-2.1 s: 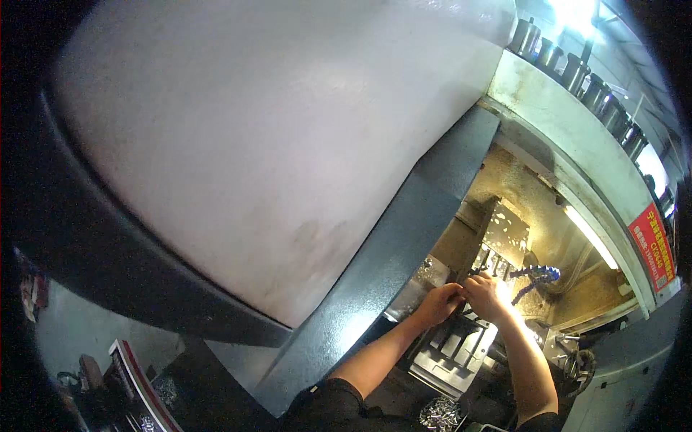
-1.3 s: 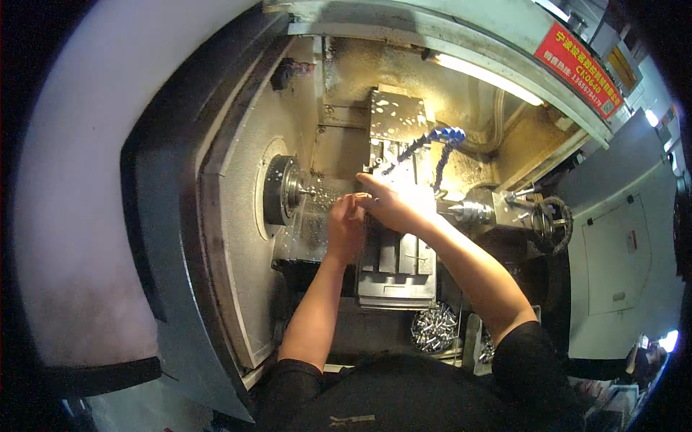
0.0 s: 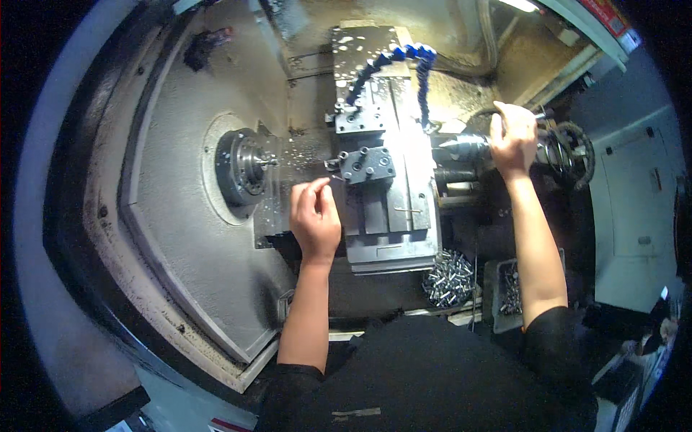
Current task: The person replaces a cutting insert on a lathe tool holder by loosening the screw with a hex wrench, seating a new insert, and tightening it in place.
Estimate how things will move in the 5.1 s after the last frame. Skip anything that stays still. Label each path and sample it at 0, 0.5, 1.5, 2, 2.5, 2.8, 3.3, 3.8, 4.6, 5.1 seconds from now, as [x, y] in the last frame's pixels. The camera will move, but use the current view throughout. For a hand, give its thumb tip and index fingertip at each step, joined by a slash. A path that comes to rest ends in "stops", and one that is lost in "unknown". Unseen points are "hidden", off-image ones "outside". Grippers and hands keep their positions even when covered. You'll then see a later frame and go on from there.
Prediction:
small dark hex wrench: [335, 178] [382, 212] [346, 185] [326, 163] [328, 164] [327, 164] [329, 164] [325, 162] hidden hidden
left hand: [326, 189]/[326, 182] [377, 218]/[376, 213] [340, 188]/[345, 183] [315, 169]/[316, 163] [319, 169]/[318, 163] [320, 169]/[319, 162] [325, 170]/[324, 164] [314, 170]/[317, 161] [285, 138]/[286, 130] [282, 134]/[285, 129]
right hand: [497, 115]/[499, 103] [422, 214]/[424, 202] [451, 158]/[448, 147] [492, 121]/[493, 110] [492, 123]/[493, 112] [494, 124]/[494, 113] [493, 125]/[493, 114] [490, 123]/[493, 114] [482, 129]/[488, 124] [474, 129]/[483, 121]

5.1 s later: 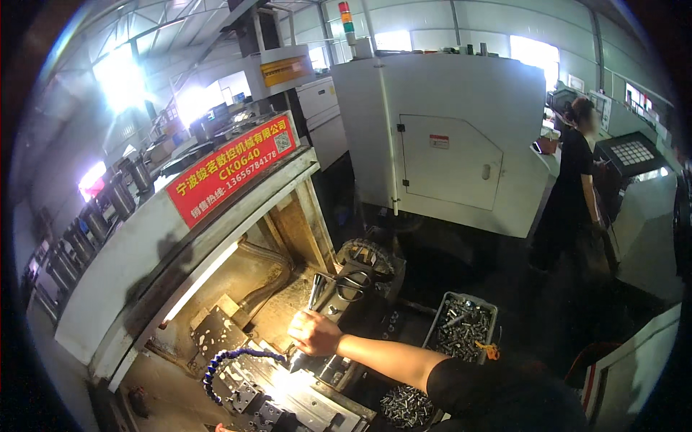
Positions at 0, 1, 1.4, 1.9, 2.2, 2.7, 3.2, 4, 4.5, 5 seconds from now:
thin silver hex wrench: outside outside [331, 410] [324, 413] stops
left hand: [220, 428]/[220, 423] outside [329, 415]/[325, 413] [308, 431]/[302, 430] [313, 426]/[307, 426] outside [256, 429]/[253, 429] [256, 426]/[256, 427] [231, 423]/[227, 420] [218, 418]/[222, 414]
right hand: [297, 341]/[294, 332] [296, 328]/[296, 325] [296, 330]/[299, 326] [296, 329]/[296, 324] [299, 328]/[298, 323] [298, 327]/[299, 323] [299, 327]/[300, 324] [301, 327]/[301, 322] [307, 337]/[306, 336] [302, 340]/[303, 334]

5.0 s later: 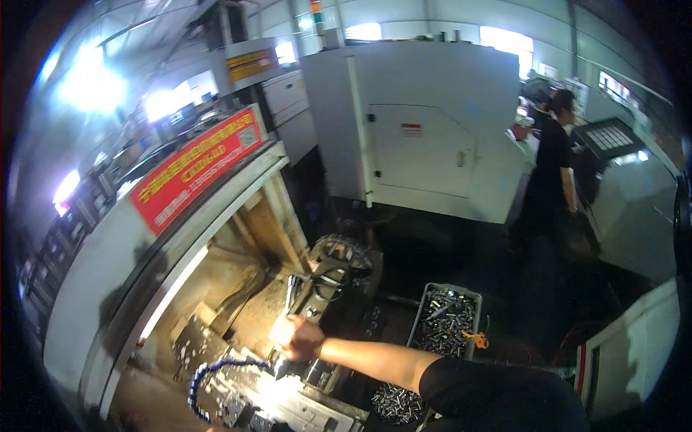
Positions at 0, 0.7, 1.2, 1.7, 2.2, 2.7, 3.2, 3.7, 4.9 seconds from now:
left hand: outside/[211, 428] [202, 427]/[205, 424] outside outside outside outside outside outside outside
right hand: [279, 346]/[279, 340] [273, 348]/[271, 339] [288, 333]/[279, 325] [278, 335]/[267, 329] [276, 334]/[266, 328] [278, 335]/[267, 328] [280, 330]/[272, 324] [272, 357]/[268, 348] [356, 405]/[344, 401]

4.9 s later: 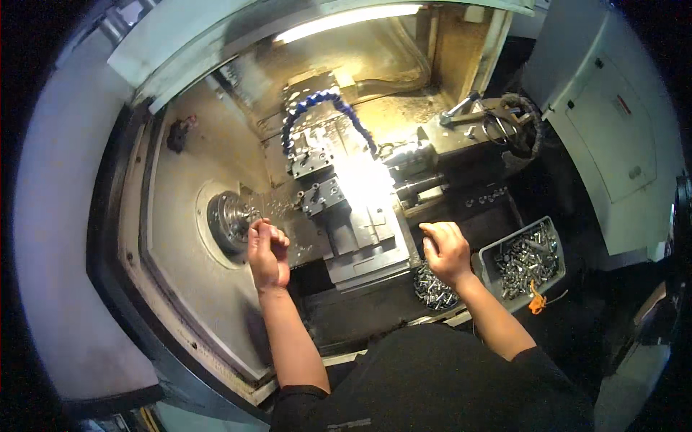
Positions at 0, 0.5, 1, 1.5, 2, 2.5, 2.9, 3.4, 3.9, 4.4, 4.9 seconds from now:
small dark hex wrench: hidden [367, 256] [361, 255] [358, 291] [335, 294] [332, 298] [322, 296] [341, 281] [337, 310] hidden hidden
left hand: [263, 223]/[268, 222] [362, 258]/[359, 256] [359, 259]/[355, 257] [355, 292]/[362, 290] [340, 301]/[342, 299] [341, 308]/[344, 299] [337, 301]/[338, 298] [344, 283]/[351, 280] [335, 317]/[342, 317] [335, 330]/[326, 319] [240, 398]/[237, 394]
right hand: [428, 238]/[425, 225] [380, 228]/[377, 221] [389, 258]/[390, 255] [365, 294]/[361, 291] [366, 275]/[359, 269] [368, 257]/[368, 251] [365, 248]/[367, 244] [350, 288]/[357, 277] [327, 298]/[333, 290] [279, 190]/[276, 176] [287, 181]/[286, 174]

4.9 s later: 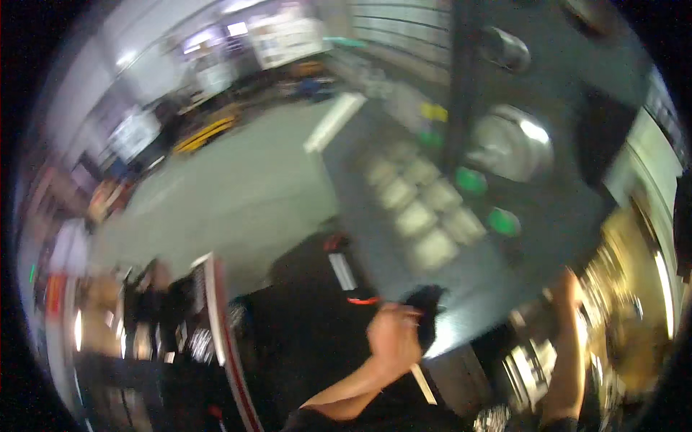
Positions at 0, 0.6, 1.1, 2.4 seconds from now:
left hand: [409, 320]/[412, 315] [336, 263]/[331, 250] [339, 250]/[337, 230] [355, 260]/[356, 247]
right hand: [556, 280]/[558, 276] outside outside outside

